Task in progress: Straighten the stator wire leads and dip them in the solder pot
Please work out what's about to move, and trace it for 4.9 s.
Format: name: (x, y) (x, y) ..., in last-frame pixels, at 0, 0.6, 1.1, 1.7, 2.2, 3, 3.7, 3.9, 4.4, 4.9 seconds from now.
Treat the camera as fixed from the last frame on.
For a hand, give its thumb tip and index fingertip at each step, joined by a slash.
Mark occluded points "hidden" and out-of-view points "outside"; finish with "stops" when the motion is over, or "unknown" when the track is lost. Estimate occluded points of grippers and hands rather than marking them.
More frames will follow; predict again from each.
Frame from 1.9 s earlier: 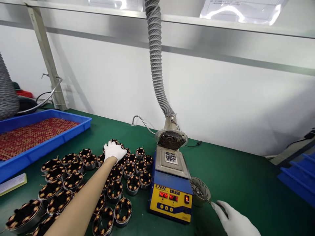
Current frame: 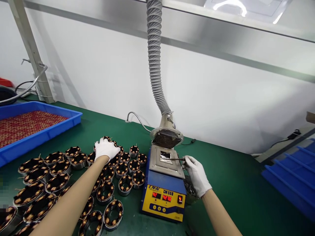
thin metal scraper: (176, 159) (182, 161) (179, 164) (179, 162) (186, 162) (176, 159) (174, 168) (165, 171) (165, 173) (161, 171)
right hand: (183, 157)/(183, 159) (194, 161)/(193, 162) (192, 165)/(191, 166) (190, 162)/(188, 163) (191, 162)/(188, 161) (185, 158)/(183, 157) (181, 172)/(178, 167) (172, 182)/(169, 175) (173, 190)/(166, 181) (164, 184)/(163, 175)

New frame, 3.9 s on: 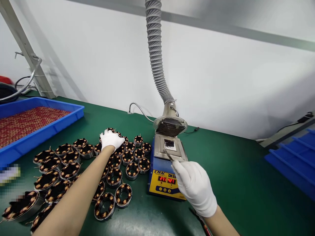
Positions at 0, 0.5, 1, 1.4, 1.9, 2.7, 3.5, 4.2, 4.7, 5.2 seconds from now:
thin metal scraper: (170, 157) (170, 159) (166, 157) (171, 159) (170, 161) (205, 179) (207, 180) stops
copper-wound stator: (123, 195) (123, 195) (123, 195) (123, 195) (123, 195) (123, 195) (129, 205) outside (161, 230) (164, 234)
left hand: (124, 137)/(118, 137) (124, 137)/(118, 137) (124, 137)/(118, 137) (124, 137)/(118, 137) (124, 137)/(118, 137) (124, 138)/(118, 137) (133, 212)/(132, 212) outside outside/(160, 211) (158, 235)/(160, 208)
right hand: (177, 166)/(174, 160) (178, 173)/(171, 166) (169, 169)/(168, 161) (177, 174)/(173, 165) (176, 179)/(170, 170) (213, 178)/(208, 177) (175, 233)/(166, 222) (200, 213)/(196, 219) (168, 228)/(151, 226) (172, 226)/(154, 224)

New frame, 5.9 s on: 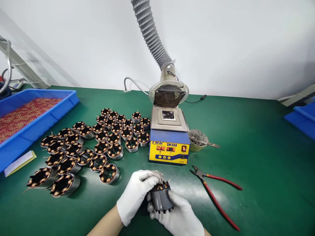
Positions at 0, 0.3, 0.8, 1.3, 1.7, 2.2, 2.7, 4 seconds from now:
copper-wound stator: (161, 197) (168, 189) (167, 197) (162, 192) (158, 195) stops
left hand: (157, 174)/(158, 179) (160, 207)/(162, 170) (148, 166)/(148, 163) (149, 168)/(149, 161) (144, 162)/(146, 159) (148, 169)/(148, 163) (154, 179)/(153, 178) (156, 176)/(154, 173)
right hand: (167, 190)/(152, 189) (176, 176)/(156, 176) (172, 185)/(154, 190) (152, 202)/(161, 181) (150, 202)/(160, 196) (151, 201)/(159, 191) (151, 202)/(159, 191) (152, 201)/(157, 177)

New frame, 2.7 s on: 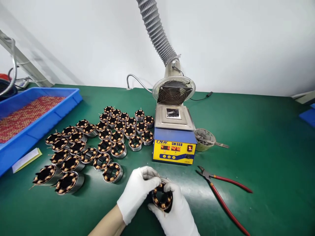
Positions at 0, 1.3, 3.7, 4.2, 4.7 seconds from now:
copper-wound stator: (162, 197) (162, 195) (181, 96) (198, 91) (188, 152)
right hand: (155, 202)/(163, 192) (156, 201)/(161, 177) (172, 97)/(175, 96) (199, 82)/(199, 82) (181, 146)/(189, 125)

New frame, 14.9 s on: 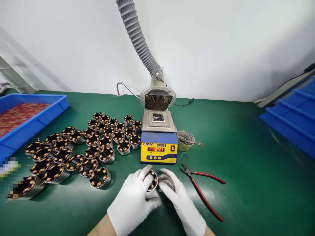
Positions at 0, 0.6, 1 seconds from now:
copper-wound stator: (150, 182) (151, 192) (150, 200)
left hand: (153, 193)/(153, 178) (159, 204)/(155, 195) (149, 206)/(154, 195)
right hand: (159, 180)/(158, 171) (155, 184)/(157, 189) (176, 173)/(173, 170)

